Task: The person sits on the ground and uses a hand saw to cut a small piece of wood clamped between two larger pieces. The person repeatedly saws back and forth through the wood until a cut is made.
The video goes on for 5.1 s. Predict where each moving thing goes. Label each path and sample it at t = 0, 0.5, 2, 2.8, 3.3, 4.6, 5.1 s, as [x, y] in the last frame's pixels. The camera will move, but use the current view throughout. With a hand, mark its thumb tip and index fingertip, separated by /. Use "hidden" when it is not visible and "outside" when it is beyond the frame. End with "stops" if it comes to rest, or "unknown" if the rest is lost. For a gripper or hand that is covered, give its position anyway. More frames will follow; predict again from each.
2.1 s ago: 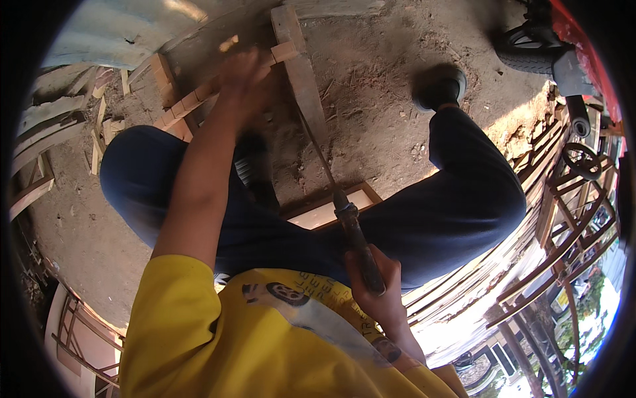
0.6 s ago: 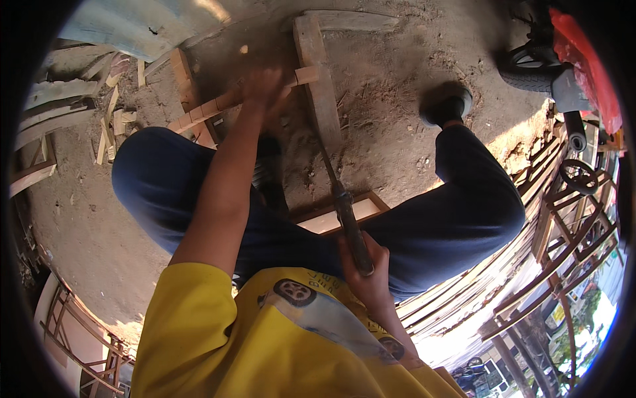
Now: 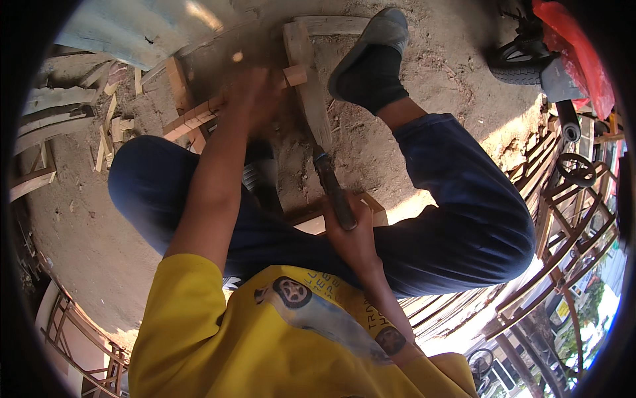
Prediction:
hand saw with dark handle: [318, 151] [323, 166] [335, 189] [318, 161] [336, 203] [321, 160] [335, 200]
right hand: [327, 206]/[329, 210] [332, 223]/[335, 228] [337, 230]/[340, 235] [331, 228]/[328, 222] [337, 247]/[337, 248] [329, 219]/[331, 222] [338, 250]/[339, 248]

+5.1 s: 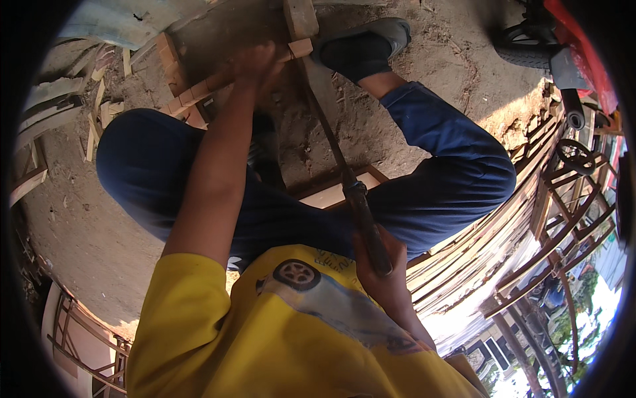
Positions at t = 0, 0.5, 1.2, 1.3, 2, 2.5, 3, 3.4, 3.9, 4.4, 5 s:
hand saw with dark handle: [347, 173] [320, 121] [304, 102] [312, 106] [324, 121] [337, 160] [331, 130] [332, 126] [368, 119] [328, 120] [314, 91]
right hand: [352, 227]/[352, 225] [336, 190]/[338, 194] [316, 156]/[322, 164] [316, 154]/[321, 163] [329, 166]/[335, 173] [344, 203]/[349, 210] [342, 175]/[346, 180] [345, 176]/[349, 181] [372, 178]/[373, 181] [339, 173]/[346, 180] [324, 137]/[327, 141]

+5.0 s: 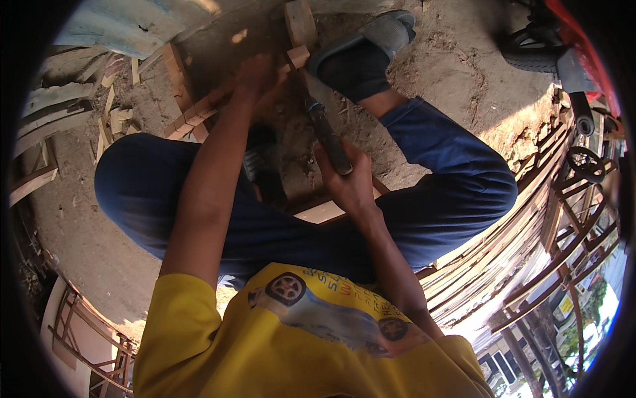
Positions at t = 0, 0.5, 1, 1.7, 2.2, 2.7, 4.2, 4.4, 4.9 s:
hand saw with dark handle: [311, 102] [334, 165] [330, 160] [329, 137] [344, 190] [326, 139] [350, 177] [350, 197] [331, 146]
notched wooden strip: [231, 89] [230, 83] [230, 82] [228, 79] [226, 82] [234, 81] [237, 84] [241, 77] [240, 79]
left hand: [283, 74]/[274, 63] [281, 70]/[271, 60] [272, 65]/[267, 58] [273, 67]/[264, 58] [274, 72]/[266, 59] [278, 74]/[273, 60] [288, 71]/[280, 62] stops
right hand: [321, 150]/[325, 153] [341, 214]/[347, 223] [341, 229]/[341, 227] [339, 216]/[340, 213] [345, 237]/[347, 239] [335, 217]/[336, 216] [360, 225]/[359, 227] [356, 244]/[356, 233] [351, 218]/[345, 211]

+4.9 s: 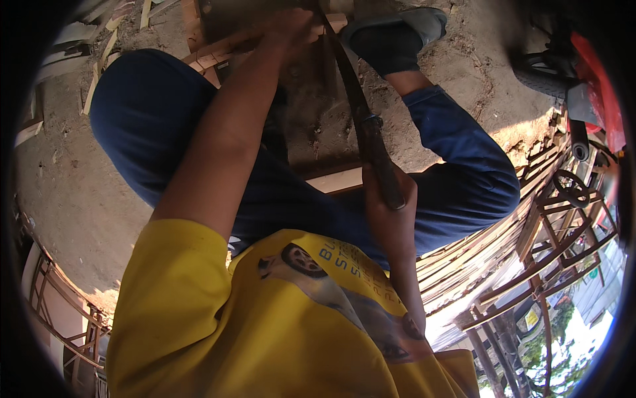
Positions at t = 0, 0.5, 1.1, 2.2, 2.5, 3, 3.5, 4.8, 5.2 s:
hand saw with dark handle: [363, 112] [379, 167] [377, 170] [368, 128] [368, 148] [361, 122] [360, 119] [341, 22] [341, 15]
notched wooden strip: [260, 35] [259, 37] [260, 39] [247, 36] [246, 37] [250, 36] [252, 34] [252, 39] [256, 34]
left hand: [311, 35]/[307, 24] [309, 33]/[303, 26] [308, 37]/[301, 28] [302, 33]/[293, 20] [298, 31]/[286, 20] [301, 31]/[297, 18] [305, 29]/[300, 8] [319, 33]/[301, 17] [302, 2]/[294, 17]
right hand: [372, 188]/[368, 180] [382, 212]/[385, 214] [374, 217]/[372, 210] [370, 195]/[371, 199] [363, 197]/[366, 202] [361, 184]/[363, 193] [363, 167]/[366, 175] [348, 61]/[349, 68] [346, 54]/[347, 60]

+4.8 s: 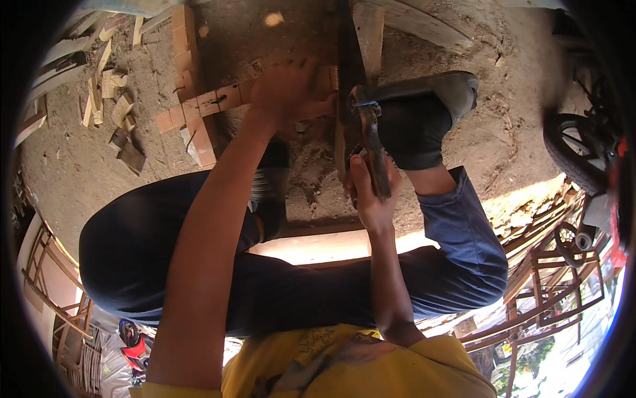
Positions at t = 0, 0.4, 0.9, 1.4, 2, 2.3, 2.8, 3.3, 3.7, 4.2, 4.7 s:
hand saw with dark handle: [358, 96] [359, 90] [347, 82] [353, 151] [359, 239] [352, 224] [360, 220] [341, 183] [352, 199] [359, 225] [348, 176]
notched wooden strip: [248, 93] [254, 87] [256, 91] [257, 95] [263, 85] [263, 86] [260, 82] [261, 86] [259, 83] [261, 83] [256, 84]
left hand: [330, 91]/[312, 65] [313, 48]/[303, 62] [317, 55]/[309, 68] [316, 66]/[308, 73] [315, 54]/[301, 61] [312, 53]/[299, 58] [310, 52]/[299, 56] [311, 52]/[296, 58] [311, 54]/[297, 60] [311, 50]/[297, 56] [309, 51]/[296, 55]
right hand: [354, 158]/[355, 163] [354, 153]/[354, 157] [353, 139]/[350, 149] [346, 220]/[347, 227] [347, 286]/[350, 291] [343, 272]/[343, 274] [353, 276]/[355, 281] [332, 257]/[335, 265] [344, 260]/[347, 267] [353, 277]/[353, 281] [343, 255]/[342, 259]

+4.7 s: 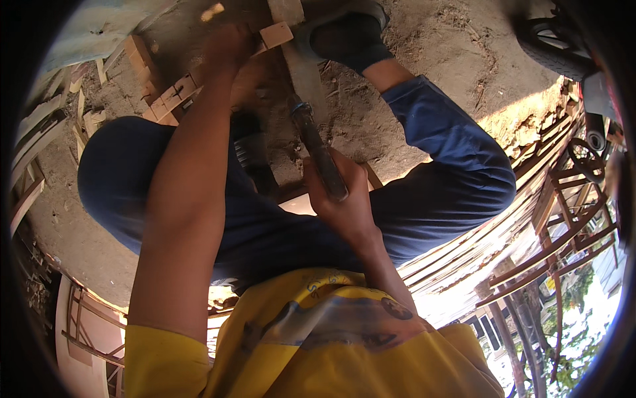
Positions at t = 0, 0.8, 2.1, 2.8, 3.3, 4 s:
hand saw with dark handle: [295, 102] [313, 143] [304, 108] [300, 102] [293, 98] [297, 90]
notched wooden strip: [213, 69] [212, 68] [220, 58] [212, 63] [205, 56] [202, 62]
left hand: [248, 24]/[240, 33] [252, 27]/[242, 34] [251, 20]/[246, 24] [251, 25]/[245, 20] [247, 43]/[236, 21] [250, 50]/[249, 27]
right hand: [315, 181]/[317, 187] [327, 200]/[334, 209] [320, 169]/[324, 173] [308, 151]/[313, 153] [304, 154]/[308, 150] [312, 141]/[313, 140]

